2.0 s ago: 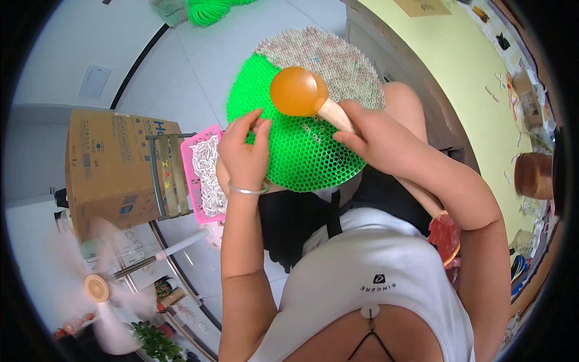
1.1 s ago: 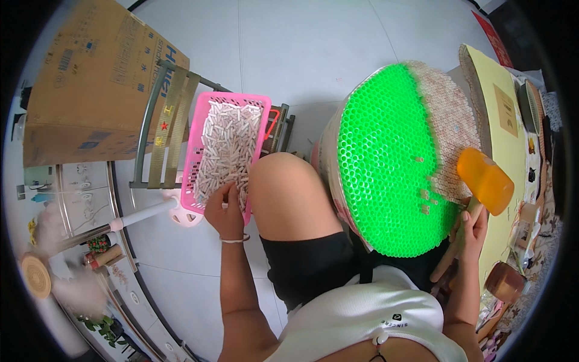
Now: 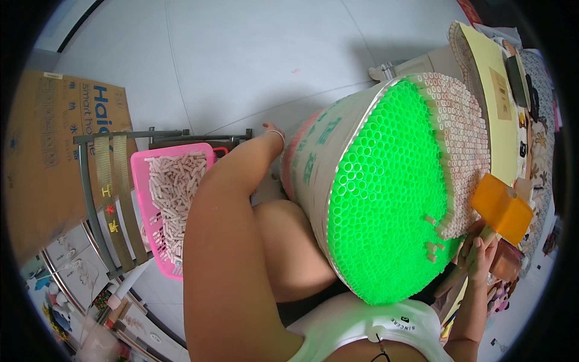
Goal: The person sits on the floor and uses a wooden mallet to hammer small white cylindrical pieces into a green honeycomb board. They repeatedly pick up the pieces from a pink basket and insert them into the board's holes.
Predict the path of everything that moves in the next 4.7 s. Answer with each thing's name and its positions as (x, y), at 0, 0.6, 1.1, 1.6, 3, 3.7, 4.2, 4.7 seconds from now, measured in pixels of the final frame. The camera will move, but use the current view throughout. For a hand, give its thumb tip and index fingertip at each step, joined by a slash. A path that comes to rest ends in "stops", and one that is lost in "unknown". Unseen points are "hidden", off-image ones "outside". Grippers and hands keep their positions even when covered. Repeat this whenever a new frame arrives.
wooden mallet with orange head: (495, 222) (495, 224) (494, 226) (486, 211) (471, 193) stops
handful of small white cylinders: hidden hidden hidden hidden hidden hidden (171, 213) (193, 278)
left hand: (268, 161)/(278, 145) (270, 180)/(278, 158) (268, 177)/(277, 155) (274, 139)/(275, 132) (201, 216)/(178, 205) (182, 206)/(176, 202) (171, 207)/(172, 206) (166, 246)/(184, 234)
right hand: (477, 238)/(474, 229) (477, 242)/(474, 233) (476, 243)/(473, 233) (469, 229)/(467, 218) (455, 217)/(456, 206) (456, 213)/(454, 209) (456, 215)/(454, 204) (454, 223)/(452, 208)

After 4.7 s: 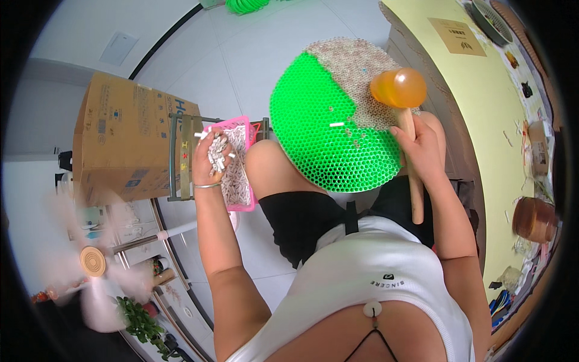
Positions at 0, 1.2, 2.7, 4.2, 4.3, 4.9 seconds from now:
wooden mallet with orange head: (402, 103) (405, 108) (456, 139) (443, 148) stops
handful of small white cylinders: (217, 152) (343, 125) (372, 128) stops
small white cylinder: hidden hidden hidden (325, 124) (325, 123) (384, 135)
left hand: (210, 133)/(219, 132) (330, 136)/(319, 100) (406, 145)/(409, 144) (326, 128)/(326, 119) (325, 127)/(326, 118) (383, 136)/(389, 130)
right hand: (392, 130)/(395, 125) (397, 139)/(398, 136) (448, 174)/(446, 168) (437, 182)/(437, 165) stops

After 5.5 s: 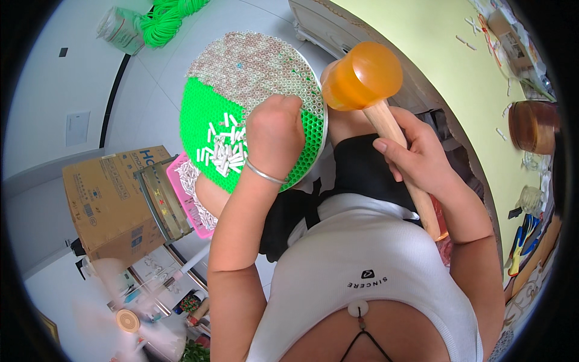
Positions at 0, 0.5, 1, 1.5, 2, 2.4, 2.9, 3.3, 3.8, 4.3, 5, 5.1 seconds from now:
wooden mallet with orange head: (371, 95) (326, 110) (362, 85) (355, 94) (302, 118) (355, 83) (357, 88) (344, 99) (338, 106) (361, 96) (320, 127) (330, 106)
small white cylinder: hidden hidden hidden hidden hidden (259, 103) (303, 112) hidden hidden hidden hidden hidden
left hand: (295, 112)/(297, 112) (266, 118)/(267, 111) (294, 115)/(293, 110) (294, 112)/(295, 110) (227, 121)/(223, 116) (261, 107)/(257, 103) (301, 112)/(300, 107) (293, 116)/(285, 106) (233, 125)/(230, 120) (306, 117)/(304, 114) (246, 127)/(237, 118) (247, 130)/(239, 121)
right hand: (374, 143)/(373, 127) (340, 155)/(335, 120) (368, 135)/(366, 118) (362, 144)/(361, 125) (332, 153)/(333, 129) (360, 131)/(359, 115) (364, 139)/(360, 114) (355, 149)/(355, 128) (350, 152)/(349, 123) (368, 141)/(367, 121) (347, 160)/(353, 135) (347, 151)/(353, 128)

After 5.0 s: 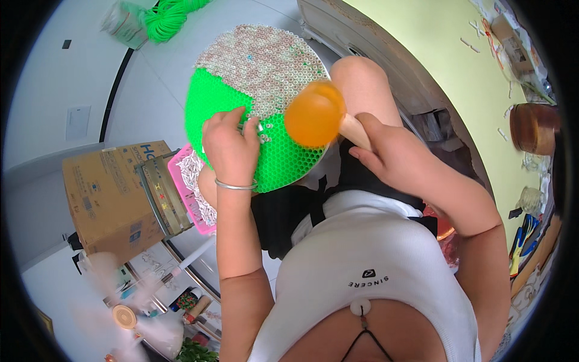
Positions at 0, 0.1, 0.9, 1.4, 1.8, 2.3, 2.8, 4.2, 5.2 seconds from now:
wooden mallet with orange head: (330, 120) (340, 101) (373, 91) (380, 91) (369, 105) (360, 102) (377, 95) (341, 130) (372, 99)
small white cylinder: hidden hidden (256, 123) (323, 113) hidden hidden hidden hidden hidden
left hand: (254, 119)/(245, 110) (254, 123)/(247, 114) (254, 125)/(249, 123) (317, 115)/(319, 111) (313, 118)/(313, 113) (244, 127)/(241, 117) (239, 126)/(234, 119) (255, 139)/(253, 130) (320, 122)/(320, 116)
right hand: (357, 153)/(362, 129) (356, 144)/(361, 123) (376, 135)/(375, 121) (383, 135)/(382, 122) (377, 151)/(373, 126) (365, 144)/(371, 132) (379, 139)/(379, 129) (365, 163)/(370, 137) (377, 142)/(376, 127)

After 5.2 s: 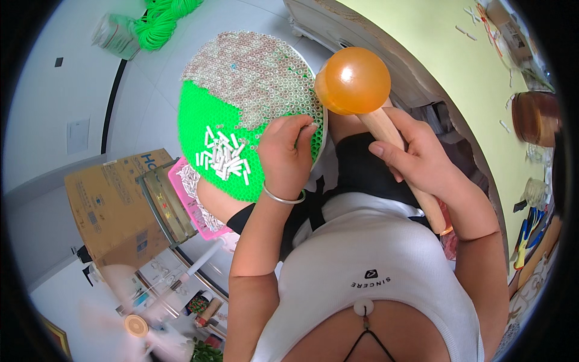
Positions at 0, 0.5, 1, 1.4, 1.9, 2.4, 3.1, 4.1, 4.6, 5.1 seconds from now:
wooden mallet with orange head: (364, 101) (365, 111) (369, 139) (355, 120) (360, 108) (360, 111) (357, 103) (358, 109) (351, 126) (360, 93)
left hand: (311, 127)/(310, 121) (316, 129)/(315, 125) (284, 140)/(278, 127) (240, 149)/(238, 148) (288, 130)/(285, 121) (312, 123)/(315, 114) (235, 134)/(230, 125) (310, 120)/(310, 117) (240, 124)/(232, 118) (284, 124)/(283, 116)
right hand: (370, 148)/(370, 130) (373, 156)/(374, 137) (368, 182)/(372, 150) (360, 164)/(366, 146) (366, 152)/(370, 141) (367, 156)/(370, 144) (360, 148)/(369, 144) (363, 155)/(368, 148) (352, 171)/(359, 148) (366, 138)/(370, 135)

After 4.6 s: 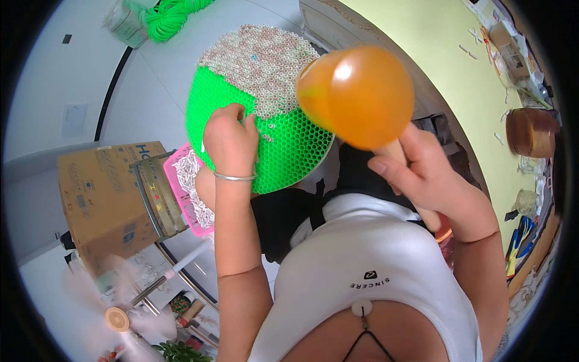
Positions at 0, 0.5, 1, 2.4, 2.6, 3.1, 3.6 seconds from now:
wooden mallet with orange head: (368, 119) (376, 92) (373, 104) (368, 101) (365, 104) (349, 112) (356, 102)
left hand: (252, 115)/(244, 108) (298, 117)/(298, 109) (317, 112)/(319, 110) (310, 112)/(312, 107) (308, 115)/(310, 116) (260, 120)/(257, 109) (242, 133)/(245, 124)
right hand: (368, 160)/(373, 142) (379, 133)/(381, 133) (375, 144)/(378, 140) (372, 140)/(375, 136) (370, 143)/(373, 140) (356, 154)/(360, 134) (363, 140)/(371, 137)

